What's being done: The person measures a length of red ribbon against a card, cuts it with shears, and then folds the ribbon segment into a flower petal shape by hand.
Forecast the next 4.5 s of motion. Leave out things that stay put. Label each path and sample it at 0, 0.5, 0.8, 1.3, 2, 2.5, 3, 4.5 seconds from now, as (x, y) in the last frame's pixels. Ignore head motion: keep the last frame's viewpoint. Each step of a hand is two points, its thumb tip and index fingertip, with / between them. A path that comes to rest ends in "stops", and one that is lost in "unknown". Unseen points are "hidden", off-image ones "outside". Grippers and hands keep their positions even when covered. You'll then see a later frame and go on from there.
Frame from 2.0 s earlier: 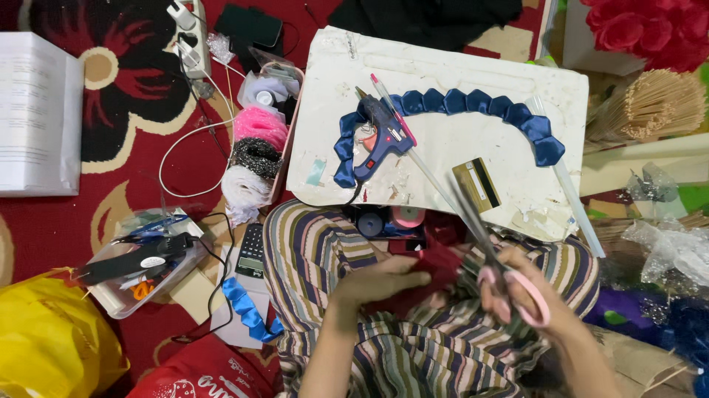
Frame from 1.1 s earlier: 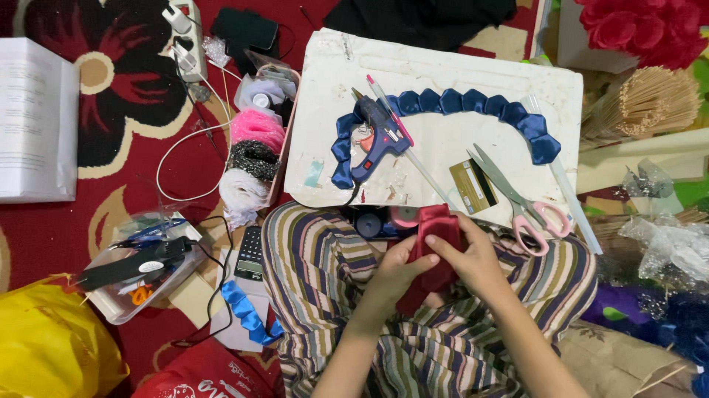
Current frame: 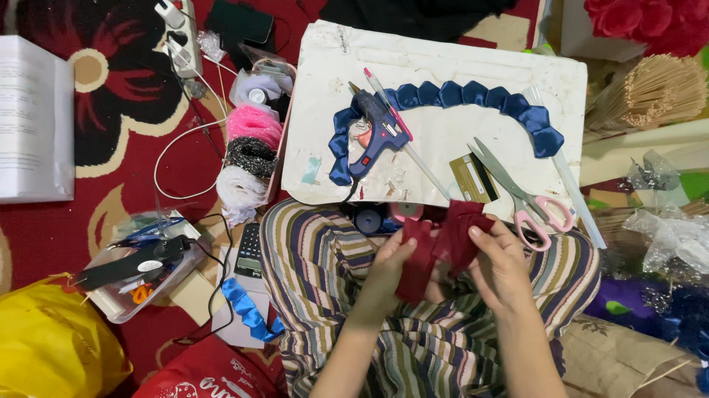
stack of cut red ribbon pieces: (440, 245) (431, 256) (439, 243) (406, 235) (402, 249) (436, 286) (410, 269) (454, 127)
left hand: (418, 244)/(429, 223) (427, 245)/(423, 220) (404, 240)/(397, 215) (404, 237)/(415, 222) (391, 231)/(401, 210) (448, 274)/(456, 264) (404, 264)/(434, 247) (439, 281)/(428, 279)
right hand: (472, 229)/(470, 215) (446, 245)/(447, 234) (473, 235)/(480, 225) (428, 252)/(425, 231) (443, 256)/(435, 228) (464, 256)/(425, 241) (473, 261)/(416, 255) (477, 198)/(499, 174)

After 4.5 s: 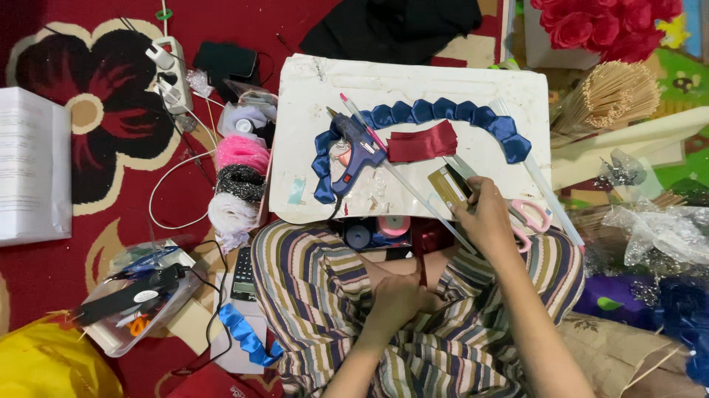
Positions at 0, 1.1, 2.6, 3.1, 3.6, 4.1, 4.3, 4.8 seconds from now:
gold plastic card: (451, 188) (485, 212) (427, 242) (426, 244) (417, 241) (435, 237) (450, 224) (443, 221)
long red satin ribbon: (430, 238) (372, 236) (421, 246) (427, 244) (418, 240) (433, 246) (448, 233) (439, 225)
left hand: (426, 290)/(416, 289) (387, 236)/(385, 225) (419, 257)/(416, 268) (422, 262)/(421, 276) (413, 257)/(420, 256) (436, 271)/(439, 265) (439, 267)/(443, 267) (435, 259)/(436, 258)
right hand: (453, 207)/(472, 183) (480, 224)/(480, 207) (437, 239)/(456, 214) (446, 235)/(452, 233) (447, 245)/(438, 231) (456, 234)/(435, 228) (468, 223)/(457, 220) (452, 226)/(446, 216)

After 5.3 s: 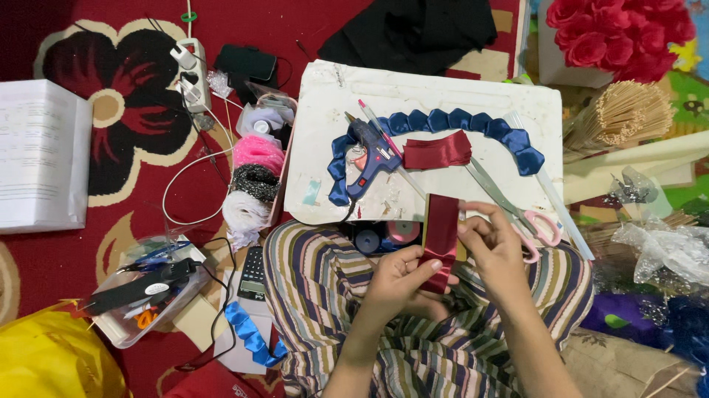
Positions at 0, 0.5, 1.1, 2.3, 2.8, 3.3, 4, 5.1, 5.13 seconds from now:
gold plastic card: (445, 229) (436, 246) (440, 215) (426, 237) (439, 242) (431, 237) (446, 225) (434, 235) (432, 240)
long red satin ribbon: (441, 234) (430, 249) (436, 221) (419, 240) (433, 246) (424, 239) (439, 229) (428, 239) (426, 242)
left hand: (447, 261)/(450, 260) (441, 265)/(442, 259) (438, 263)/(449, 251) (434, 263)/(443, 269) (444, 273)/(456, 272) (440, 272)/(451, 270) (442, 269)/(453, 274) (438, 266)/(447, 265) (437, 265)/(447, 267)
right hand: (458, 227)/(464, 203) (447, 238)/(446, 238) (455, 225)/(467, 198) (450, 235)/(434, 233) (460, 241)/(457, 247) (455, 240)/(442, 229) (461, 233)/(472, 201) (460, 234)/(446, 224) (456, 241)/(443, 230)

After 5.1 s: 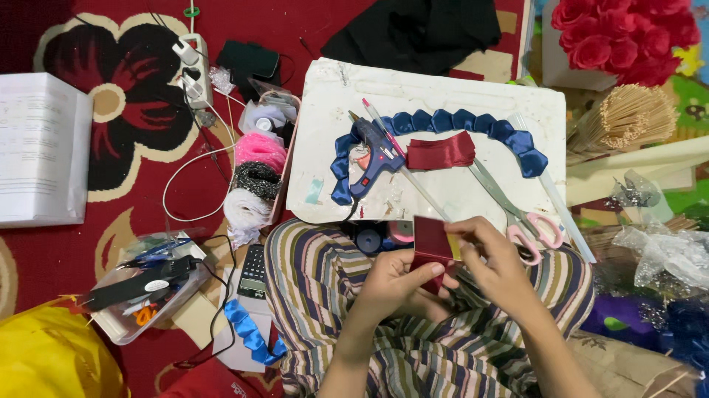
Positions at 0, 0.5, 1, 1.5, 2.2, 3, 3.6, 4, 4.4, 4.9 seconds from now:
gold plastic card: (438, 241) (454, 235) (435, 244) (443, 243) (431, 244) (446, 228) (437, 246) (426, 257) (435, 247) (424, 234)
long red satin ribbon: (431, 243) (447, 237) (429, 247) (436, 246) (426, 249) (440, 231) (431, 247) (421, 258) (430, 246) (418, 234)
left hand: (442, 267)/(452, 268) (449, 273)/(459, 271) (442, 266)/(452, 269) (449, 267)/(455, 268) (444, 263)/(449, 268) (451, 267)/(456, 269) (418, 246)/(418, 215) (408, 230)/(433, 229) (434, 247)/(445, 240) (417, 234)/(431, 223)
right hand: (461, 242)/(448, 231) (473, 240)/(474, 252) (460, 244)/(445, 239) (457, 244)/(459, 247) (451, 260)/(438, 238) (463, 237)/(460, 238) (443, 265)/(449, 234) (432, 279)/(444, 234) (442, 267)/(460, 225) (435, 267)/(447, 238)

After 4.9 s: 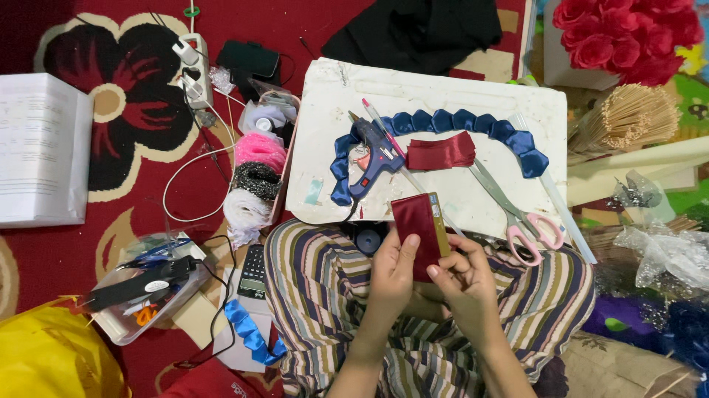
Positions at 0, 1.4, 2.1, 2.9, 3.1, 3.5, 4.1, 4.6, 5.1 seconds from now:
pink-handled shears: (513, 211) (513, 211) (514, 213) (543, 270) (532, 310) (508, 304) (498, 295) (498, 293) (493, 289)
gold plastic card: (422, 234) (432, 225) (425, 217) (428, 219) (433, 221) (442, 229) stops
long red satin ribbon: (417, 234) (425, 227) (418, 221) (422, 223) (427, 224) (436, 232) stops
left hand: (415, 235)/(429, 224) (419, 257)/(428, 241) (415, 257)/(422, 235) (414, 257)/(423, 229) (420, 258)/(430, 231) (428, 269)/(439, 239) stops
right hand: (433, 268)/(446, 239) (475, 243)/(468, 226) (512, 246)/(522, 212) (545, 312)/(529, 275) (568, 336)/(518, 310) (532, 337)/(497, 299) (515, 322)/(496, 296) (521, 323)/(508, 301) (517, 316)/(500, 297)

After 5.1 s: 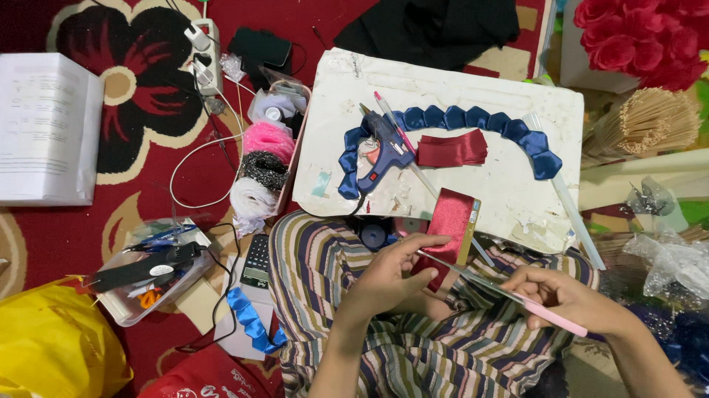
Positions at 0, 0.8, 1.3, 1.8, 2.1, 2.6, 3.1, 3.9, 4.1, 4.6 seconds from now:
pink-handled shears: (498, 290) (547, 207) (512, 204) (513, 207) (513, 207) (513, 207) (513, 207) (511, 205) (508, 205) (507, 269)
gold plastic card: (454, 228) (435, 216) (431, 219) (445, 223) (450, 238) (416, 251) (446, 246) (463, 217) stops
long red satin ribbon: (446, 231) (430, 222) (425, 224) (438, 229) (438, 243) (409, 250) (402, 245) (394, 244) (397, 241) (383, 237)
left hand: (438, 268)/(450, 241) (426, 264)/(436, 229) (425, 269)/(432, 231) (430, 276)/(440, 237) (445, 298)/(434, 232) (420, 229)/(418, 239) (408, 222)/(411, 224) (394, 228)/(397, 222) (398, 225)/(403, 219) (373, 215)/(395, 219)
right hand: (521, 318)/(505, 298) (549, 235)/(560, 216) (510, 233)/(519, 222) (445, 236)/(444, 233) (451, 251)/(447, 247) (427, 265)/(429, 267) (456, 257)/(457, 255) (515, 243)/(530, 217) (506, 241)/(523, 213) (511, 308)/(498, 286)

